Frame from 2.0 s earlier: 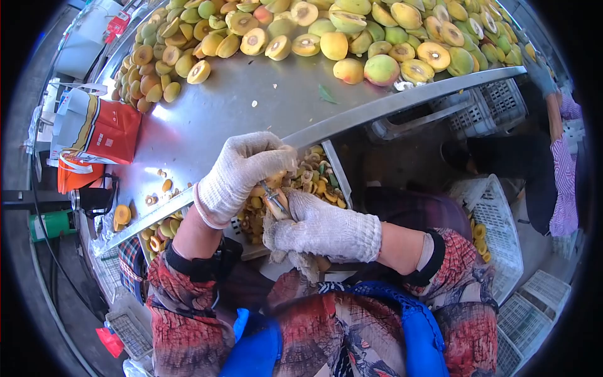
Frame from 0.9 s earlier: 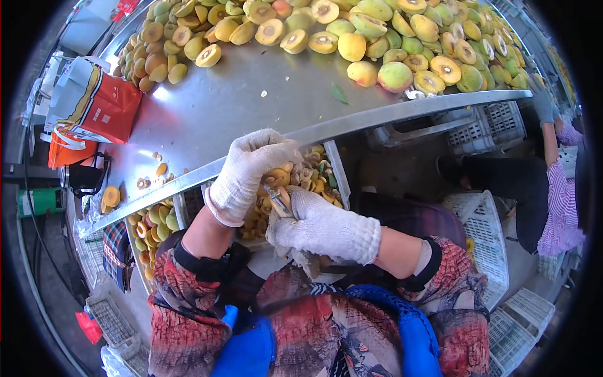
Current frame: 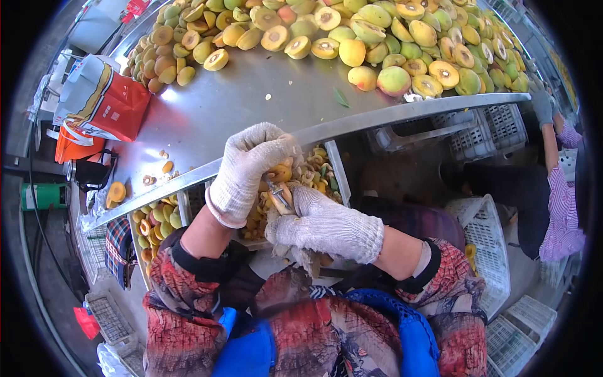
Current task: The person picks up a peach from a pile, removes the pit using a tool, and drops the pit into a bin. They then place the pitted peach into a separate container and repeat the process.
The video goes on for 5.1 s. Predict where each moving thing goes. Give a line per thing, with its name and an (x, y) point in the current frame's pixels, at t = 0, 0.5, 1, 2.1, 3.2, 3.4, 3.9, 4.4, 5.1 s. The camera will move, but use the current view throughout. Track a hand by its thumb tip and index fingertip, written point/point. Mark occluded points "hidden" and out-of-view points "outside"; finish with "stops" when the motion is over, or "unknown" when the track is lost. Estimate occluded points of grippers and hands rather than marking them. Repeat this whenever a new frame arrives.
metal pitting tool: (280, 198) (282, 194) (279, 190) (285, 200) (295, 181) (297, 179) (266, 207) (251, 203) (272, 183)
yellow peach half: (278, 172) (277, 167) (266, 169) (271, 188) (273, 177) (225, 202) (148, 216) hidden hidden
left hand: (286, 142)/(289, 149) (263, 132)/(280, 143) (252, 138)/(265, 141) (266, 153)/(279, 159) (266, 154)/(274, 157) (204, 166)/(218, 169) (150, 216)/(145, 214) (170, 190)/(167, 184) (126, 211)/(118, 194)
right hand: (270, 232)/(270, 226) (276, 230)/(274, 218) (285, 210)/(284, 188) (280, 236)/(277, 231) (309, 185)/(308, 178) (306, 193)/(296, 169) (274, 219)/(269, 203) (255, 214)/(251, 198) (275, 187)/(290, 186)

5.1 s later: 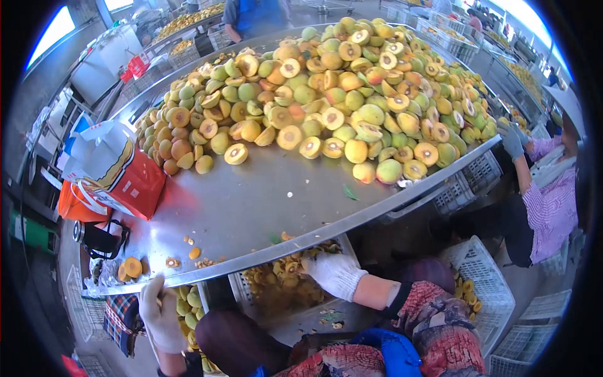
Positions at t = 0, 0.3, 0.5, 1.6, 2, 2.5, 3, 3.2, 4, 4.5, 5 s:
metal pitting tool: (301, 267) (323, 261) (327, 267) (336, 250) (328, 260) (329, 276) (320, 288) (320, 290) (312, 292) (336, 288) (385, 274)
yellow peach half: (355, 151) (355, 151) (355, 151) (319, 246) (316, 253) (318, 266) (321, 270) (323, 269) (318, 272) (322, 265) (359, 257)
peach pit: hidden hidden hidden (328, 243) (326, 253) (327, 267) (326, 278) hidden hidden hidden hidden
left hand: (170, 294)/(161, 278) (303, 179)/(302, 153) (357, 153)/(346, 129) (304, 236)/(306, 229) (305, 245)/(310, 233) (310, 253)/(313, 246) (320, 258)/(318, 253) (327, 261)/(323, 253) (318, 258)/(316, 255) (324, 255)/(325, 255) (376, 259)/(366, 236)
right hand: (306, 270)/(315, 268) (334, 269)/(330, 263) (341, 271)/(341, 267) (338, 267)/(336, 244) (335, 279)/(326, 255) (333, 280)/(323, 275) (321, 306)/(316, 284) (321, 308)/(319, 286) (314, 308)/(312, 292) (339, 315)/(330, 313) (381, 315)/(374, 321)

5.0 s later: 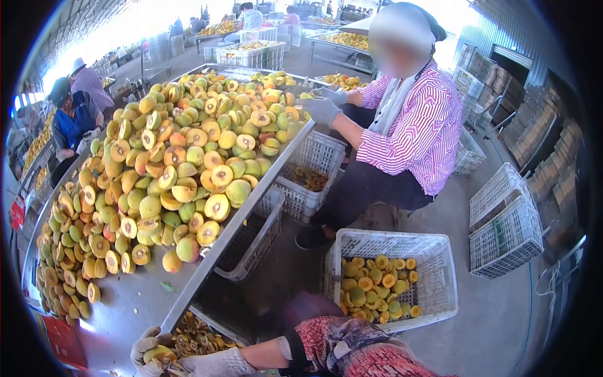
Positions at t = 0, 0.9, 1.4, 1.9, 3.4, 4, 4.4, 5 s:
metal pitting tool: (177, 366) (173, 342) (184, 365) (193, 376) outside outside outside outside
yellow peach half: (160, 356) (155, 339) (175, 366) outside hidden hidden hidden hidden
peach pit: hidden (161, 344) (177, 369) hidden hidden outside outside outside
left hand: (157, 359)/(155, 339) (141, 331)/(141, 324) (159, 356)/(162, 352) (188, 373)/(199, 372) unknown
right hand: outside (183, 346)/(184, 342) (194, 364)/(193, 361) (201, 373)/(189, 370) outside outside outside outside

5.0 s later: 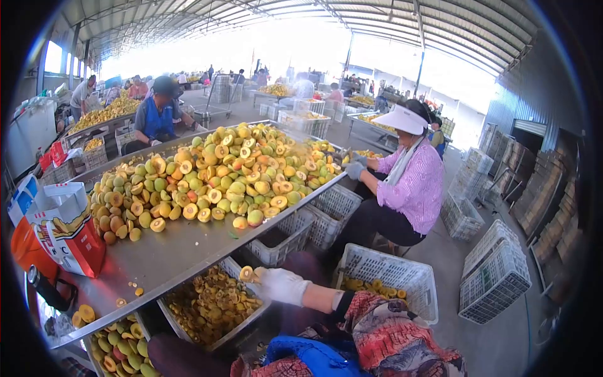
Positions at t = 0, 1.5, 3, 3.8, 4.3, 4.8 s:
metal pitting tool: (258, 275) (204, 295) (223, 265) (223, 255) (220, 240) (221, 259)
yellow peach half: (157, 224) (157, 224) (157, 224) (168, 224) (205, 231) (217, 243)
white plastic tub of peach halves: (121, 349) outside (183, 289) stops
peach pit: (246, 273) (194, 295) hidden hidden hidden hidden
right hand: (256, 286)/(263, 279) (212, 309)/(203, 295) (229, 269)/(230, 269) (226, 259)/(225, 257) (222, 250)/(223, 242) (227, 267)/(219, 258)

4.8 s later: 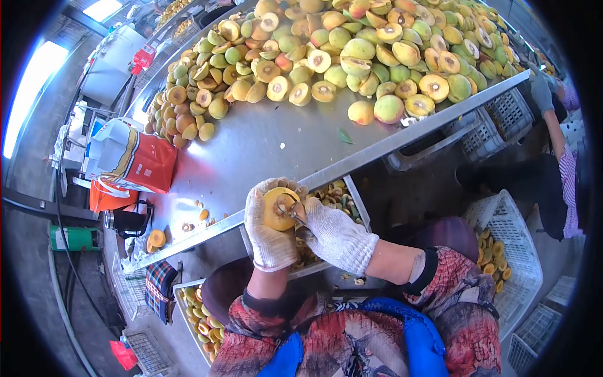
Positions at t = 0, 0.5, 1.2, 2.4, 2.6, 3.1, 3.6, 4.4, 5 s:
metal pitting tool: (299, 213) (305, 237) (301, 239) (297, 244) (299, 243) (308, 223) (304, 226) (321, 214) (306, 238)
yellow peach half: (281, 208) (292, 226) (298, 218) (289, 228) (286, 224) (267, 226) (287, 233) (166, 296) (195, 297)
left hand: (249, 192)/(276, 185) (266, 210)/(288, 202) (295, 205)/(306, 204) (277, 205)/(300, 206) (276, 204)/(292, 203) (246, 203)/(264, 202) (280, 212)/(293, 210) (150, 294)/(153, 285) (205, 278)/(193, 281)
right hand: (304, 232)/(296, 210) (306, 254)/(300, 233) (296, 264)/(304, 242) (297, 275)/(297, 272) (300, 263)/(302, 246) (321, 233)/(309, 220) (319, 232)/(317, 226) (329, 226)/(321, 215) (311, 250)/(304, 240)

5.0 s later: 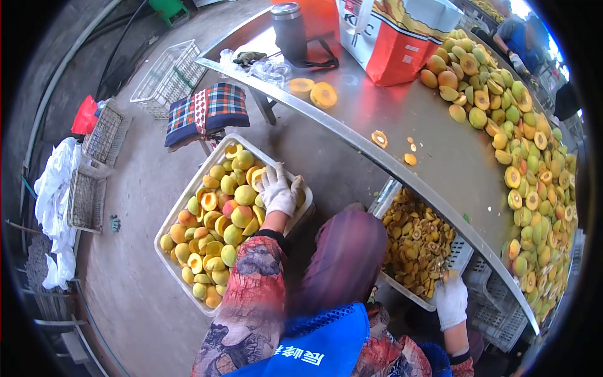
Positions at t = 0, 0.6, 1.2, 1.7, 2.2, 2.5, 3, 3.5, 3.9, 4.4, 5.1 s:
metal pitting tool: (449, 276) (455, 276) (477, 266) (494, 263) (512, 247) (525, 241) (522, 241) (522, 241) (524, 244) (518, 241) (510, 255)
yellow peach half: hidden hidden hidden (505, 138) (495, 185) (514, 213) (500, 217) (507, 222) (500, 217) (487, 203) (514, 236)
left hand: (299, 179)/(279, 164) (230, 166)/(227, 155) (506, 146)/(510, 125) (502, 147)/(503, 145) (496, 195)/(496, 175) (519, 218)/(514, 199) (507, 197)/(504, 202) (514, 208)/(509, 206) (505, 196)/(504, 203) (491, 182)/(492, 196) (522, 212)/(522, 222)
right hand: (440, 285)/(445, 276) (445, 289)/(453, 276) (470, 276)/(475, 269) (490, 273)/(493, 265) (510, 259)/(507, 247) (523, 250)/(520, 243) (520, 247)/(519, 239) (519, 247)/(515, 241) (522, 250)/(517, 246) (516, 249)/(510, 244) (506, 265)/(509, 258)

